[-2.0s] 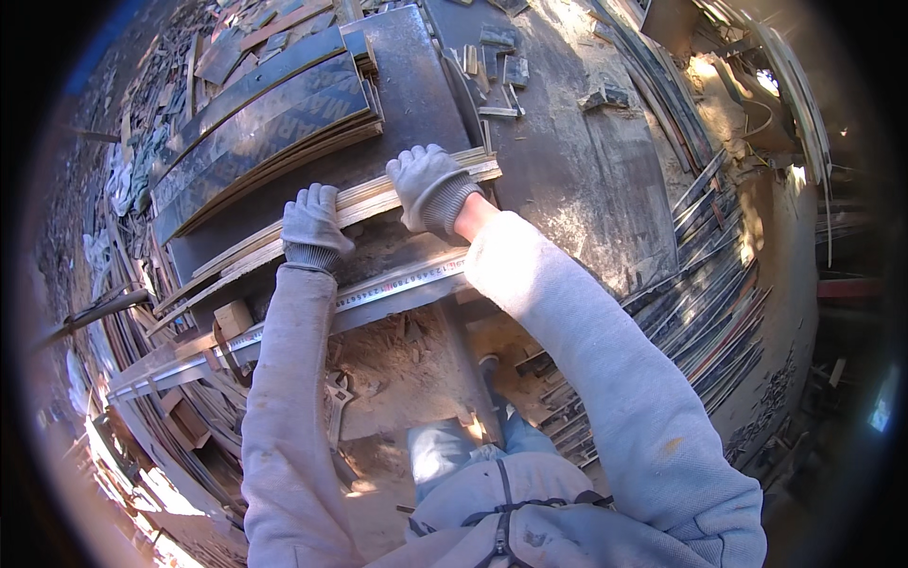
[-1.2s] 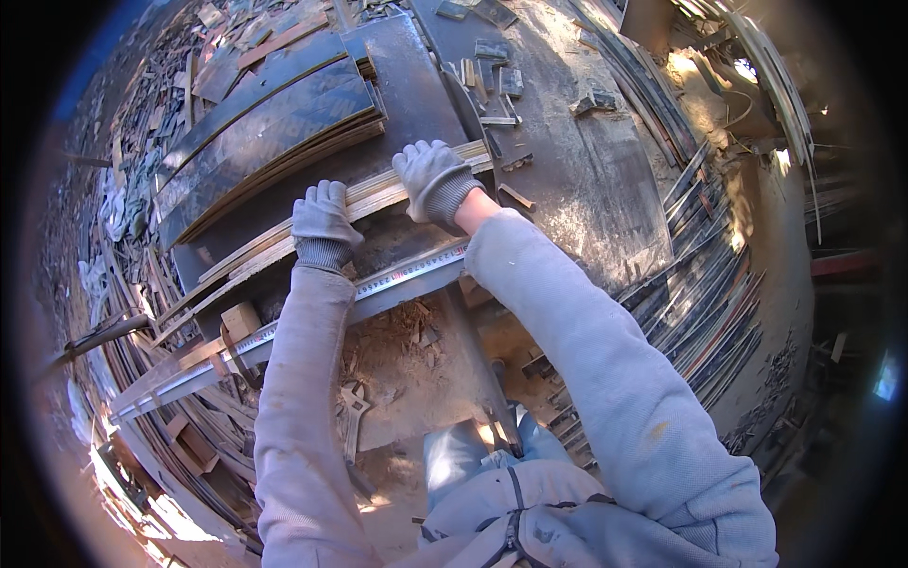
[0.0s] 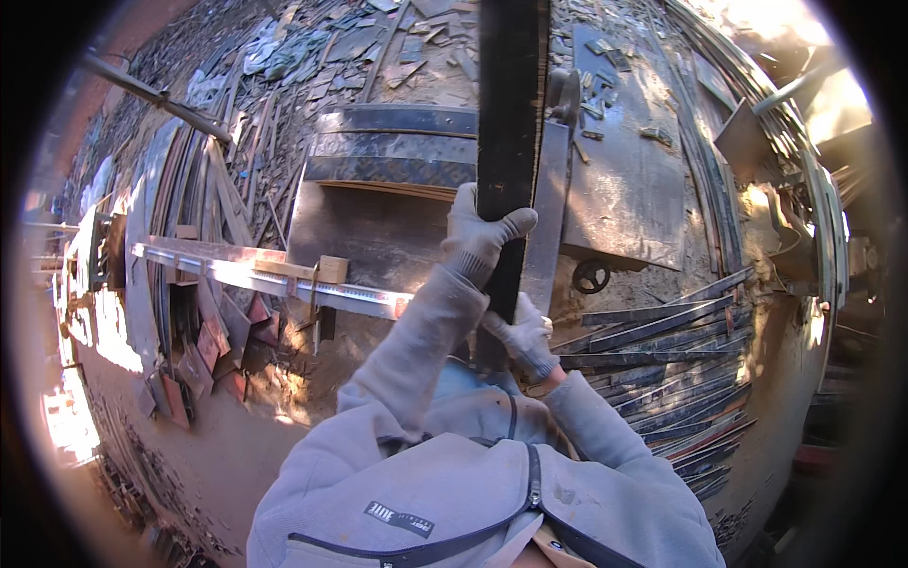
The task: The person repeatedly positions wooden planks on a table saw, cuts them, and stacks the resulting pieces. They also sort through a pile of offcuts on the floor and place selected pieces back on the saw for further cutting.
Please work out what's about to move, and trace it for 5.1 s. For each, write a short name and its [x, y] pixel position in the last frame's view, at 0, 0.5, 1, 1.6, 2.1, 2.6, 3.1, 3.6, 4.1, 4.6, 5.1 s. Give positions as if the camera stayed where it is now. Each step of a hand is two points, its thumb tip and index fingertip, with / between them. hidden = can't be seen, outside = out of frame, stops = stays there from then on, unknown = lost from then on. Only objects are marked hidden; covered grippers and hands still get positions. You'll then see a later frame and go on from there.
bundle of black plywood strips: [511, 128] [550, 295] [512, 314] [515, 317] [513, 323] [523, 316] [558, 305] [562, 289] [555, 282] [553, 272] [497, 285]
sliding metal saw table with ruler fence: [411, 227] [411, 227] [411, 227] [411, 227] [411, 227] [474, 235] [477, 234] [483, 224] [471, 217] [491, 215] [496, 227]
left hand: [531, 217]/[504, 195] [522, 309]/[527, 275] [477, 319]/[482, 282] [454, 319]/[464, 291] [454, 327]/[460, 291] [471, 306]/[473, 285] [491, 288]/[485, 278] [496, 274]/[486, 265] [493, 267]/[482, 259] [492, 258]/[482, 252] [492, 269]/[481, 265]
right hand: [478, 316]/[497, 295] [645, 308]/[635, 302] [597, 317]/[584, 317] [582, 357]/[613, 320] [575, 345]/[576, 316] [581, 332]/[580, 307] [512, 325]/[515, 298] [518, 308]/[522, 282] [514, 299]/[520, 275] [511, 288]/[519, 263] [505, 306]/[516, 280]

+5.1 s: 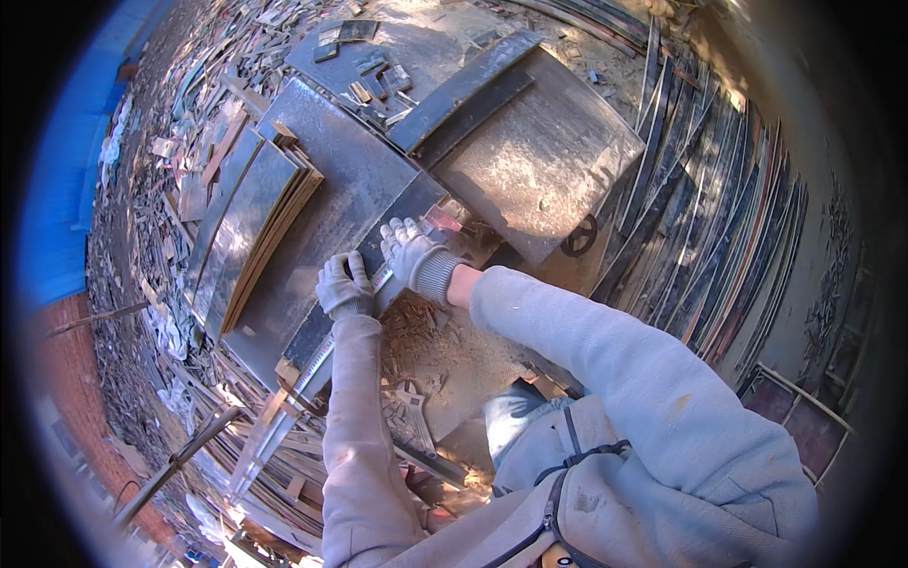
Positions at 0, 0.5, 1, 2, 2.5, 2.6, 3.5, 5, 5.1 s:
bundle of black plywood strips: [372, 258] [389, 213] [338, 164] [302, 173] [291, 153] [309, 184] [309, 148] [255, 289] [253, 284]
sliding metal saw table with ruler fence: [326, 227] [277, 300] stops
left hand: [353, 254]/[349, 260] [388, 293]/[343, 264] [351, 320]/[330, 283] [330, 312]/[315, 271] [322, 296]/[318, 268] [317, 293]/[314, 263] [366, 291]/[316, 245] [302, 323]/[325, 338] [290, 320]/[317, 322]
right hand: [392, 264]/[381, 239] [432, 218]/[468, 191] [396, 199]/[390, 137] [417, 126]/[424, 109] [434, 72]/[436, 97] [429, 80]/[445, 102] [453, 144]/[461, 153] [349, 210]/[370, 191] [338, 214]/[363, 193]

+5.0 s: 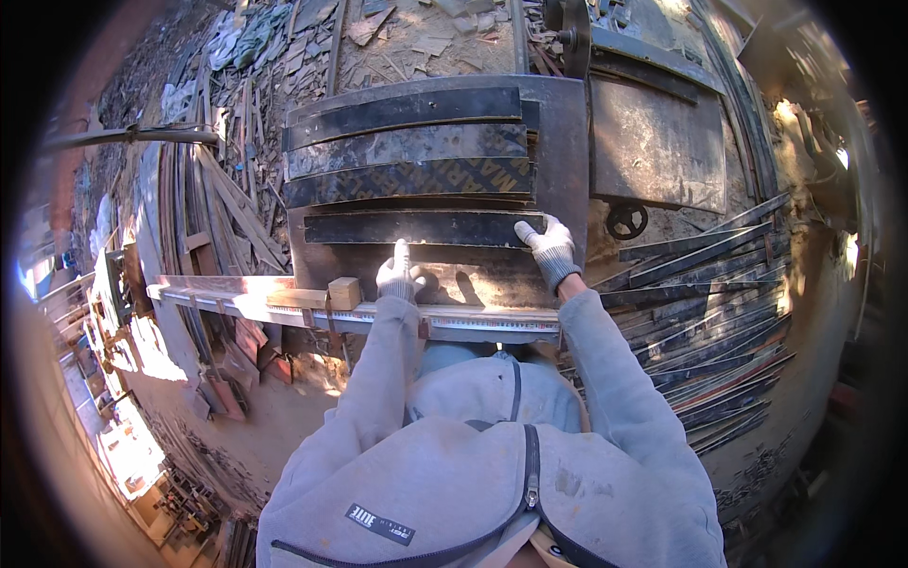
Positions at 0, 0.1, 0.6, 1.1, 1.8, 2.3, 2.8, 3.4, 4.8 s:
sliding metal saw table with ruler fence: [433, 256] [433, 256] [433, 256] [433, 256] [433, 256] [433, 256] [433, 256] [433, 256] [453, 254]
longer black plywood offcut: [653, 57] [653, 57] [656, 52] [672, 108] [583, 257] [545, 251] [583, 264] [585, 268] [680, 291]
shorter black plywood offcut: [645, 81] [645, 81] [645, 81] [661, 118] [576, 283] [539, 262] [580, 303] [561, 300] [574, 293]
small black plywood scrap: hidden hidden hidden [602, 63] [602, 63] [635, 95] hidden hidden hidden
left hand: [405, 241]/[403, 255] [393, 224]/[407, 238] [389, 232]/[399, 237] [461, 293]/[458, 288] [570, 229]/[570, 222] [500, 202]/[528, 191] [549, 206]/[559, 213] [505, 259]/[484, 235] [527, 323]/[533, 272]
right hand: [515, 223]/[533, 215] [507, 219]/[529, 214] [652, 121]/[667, 66] [669, 145]/[688, 125] [606, 202]/[602, 189] [624, 104]/[639, 102] [757, 372]/[771, 352] [630, 327]/[643, 295] [620, 299]/[626, 276]

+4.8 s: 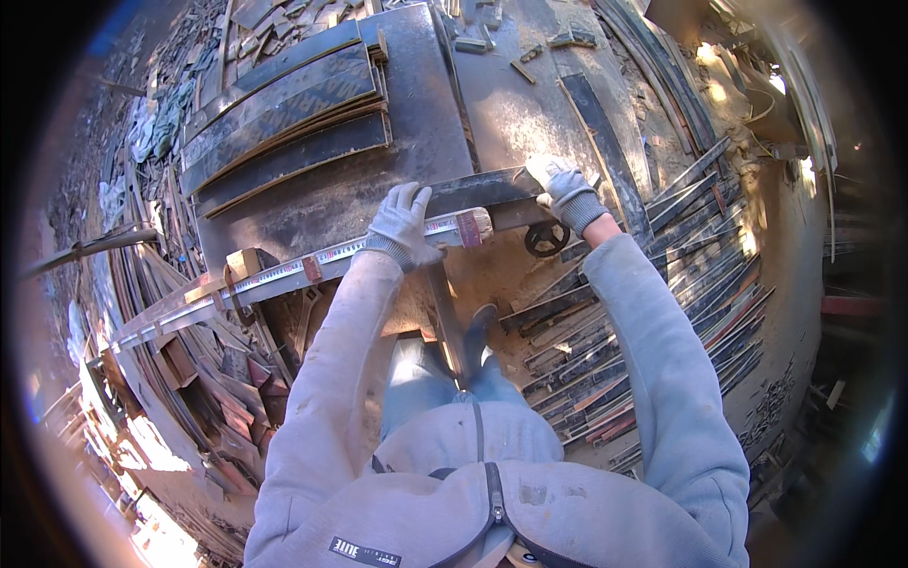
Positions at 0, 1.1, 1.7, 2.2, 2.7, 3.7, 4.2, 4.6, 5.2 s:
sliding metal saw table with ruler fence: [333, 192] [353, 176] [360, 278] [360, 278] [360, 278] [348, 281] [363, 260] [341, 291] [354, 280]
longer black plywood offcut: [607, 149] [607, 149] [607, 149] [612, 187] [526, 253] [526, 196] [581, 238] [468, 241] [490, 256]
shorter black plywood offcut: [475, 192] [567, 308] [711, 449] hidden hidden hidden hidden hidden hidden
left hand: [439, 248]/[423, 187] [433, 201]/[420, 190] [506, 414]/[503, 388] [421, 402]/[398, 375] [473, 345]/[442, 279] [456, 302]/[443, 248] [462, 309]/[444, 249] [466, 344]/[418, 289] [469, 334]/[448, 267]
right hand: [546, 202]/[543, 176] [570, 325]/[564, 322] [711, 460]/[710, 456] [634, 290]/[673, 258] [626, 266]/[612, 238] [612, 251]/[602, 211] [608, 351]/[611, 310] [549, 262]/[537, 233] [545, 282]/[536, 240]

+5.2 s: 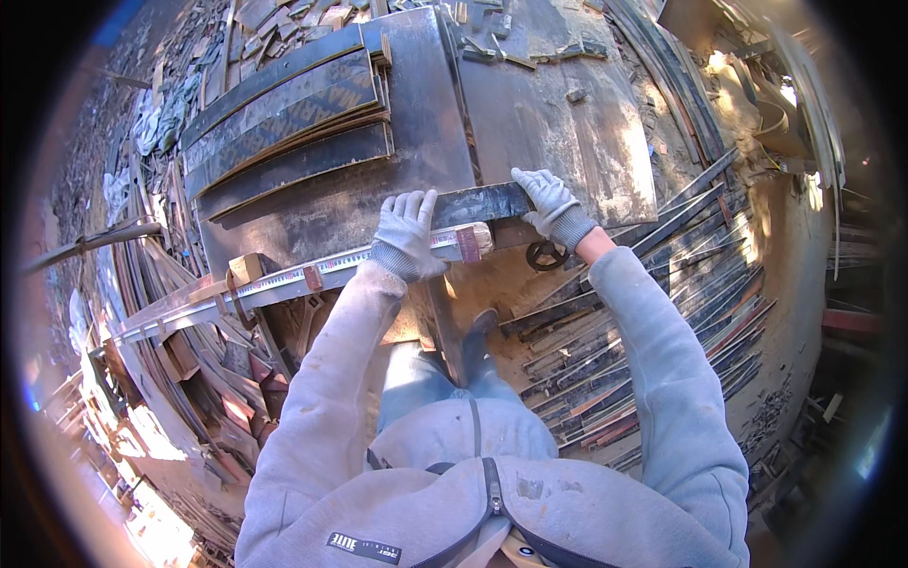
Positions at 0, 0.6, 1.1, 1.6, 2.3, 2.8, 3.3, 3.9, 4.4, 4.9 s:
sliding metal saw table with ruler fence: [340, 199] [340, 191] [334, 198] [357, 169] [357, 169] [357, 169] [357, 169] [357, 169] [357, 169] hidden
longer black plywood offcut: [475, 203] [460, 201] [450, 212] [602, 244] hidden hidden hidden hidden hidden hidden
left hand: [449, 260]/[429, 191] [444, 237]/[427, 170] [451, 225]/[427, 175] [436, 205]/[430, 166] [598, 331]/[608, 303] [489, 300]/[491, 274] [429, 339]/[419, 343] [402, 383]/[409, 373] [484, 343]/[488, 313] [517, 302]/[518, 276]
right hand: [527, 215]/[514, 170] [529, 202]/[528, 161] [630, 143]/[615, 122] [595, 262]/[590, 255] [725, 487]/[722, 486] [681, 433]/[672, 427] [634, 457]/[618, 456] [493, 480]/[488, 481] [532, 424]/[531, 425] [555, 350]/[579, 362]

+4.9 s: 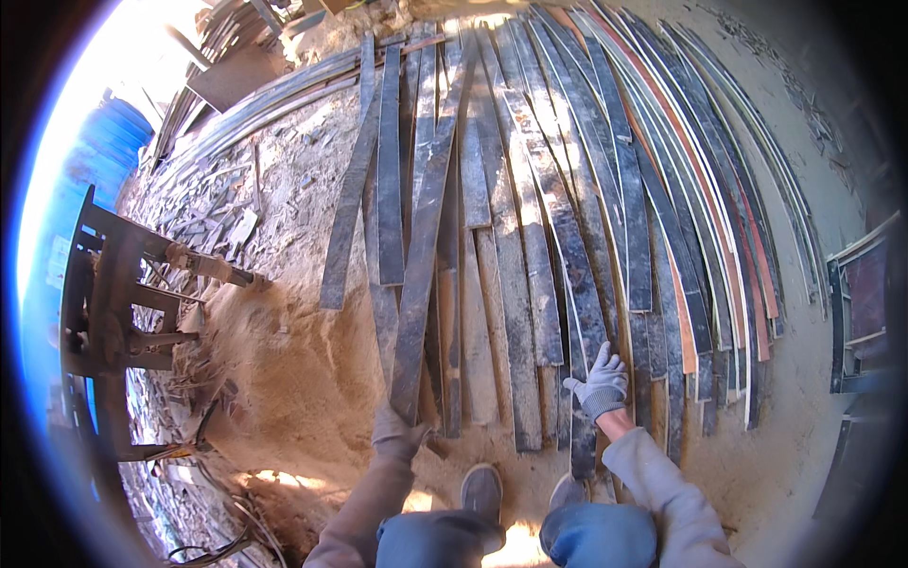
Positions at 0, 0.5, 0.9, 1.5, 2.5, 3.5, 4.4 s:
long dark plywood strip: [426, 227] [417, 232] [372, 249] [364, 236] stops
long mottled black plywood strip: [565, 234] [574, 236] [559, 251] [548, 231] [510, 181] [551, 242] [571, 276]
dusty grey plywood strip: [450, 284] [450, 284] [450, 284] [453, 244] [441, 281] [392, 343] [488, 290]
medium black plywood strip: hidden hidden hidden hidden hidden [531, 287] [505, 267]
left hand: [432, 420]/[394, 396] [423, 445]/[412, 422] [407, 367]/[368, 350] [451, 402]/[434, 363] [455, 415]/[467, 409] [404, 404]/[430, 390] [505, 429]/[512, 417]
right hand: [566, 382]/[612, 340] [586, 380]/[596, 356] [568, 381]/[584, 356] [576, 388]/[598, 360] [516, 269]/[547, 252] [560, 346]/[536, 339] [506, 443]/[533, 421]

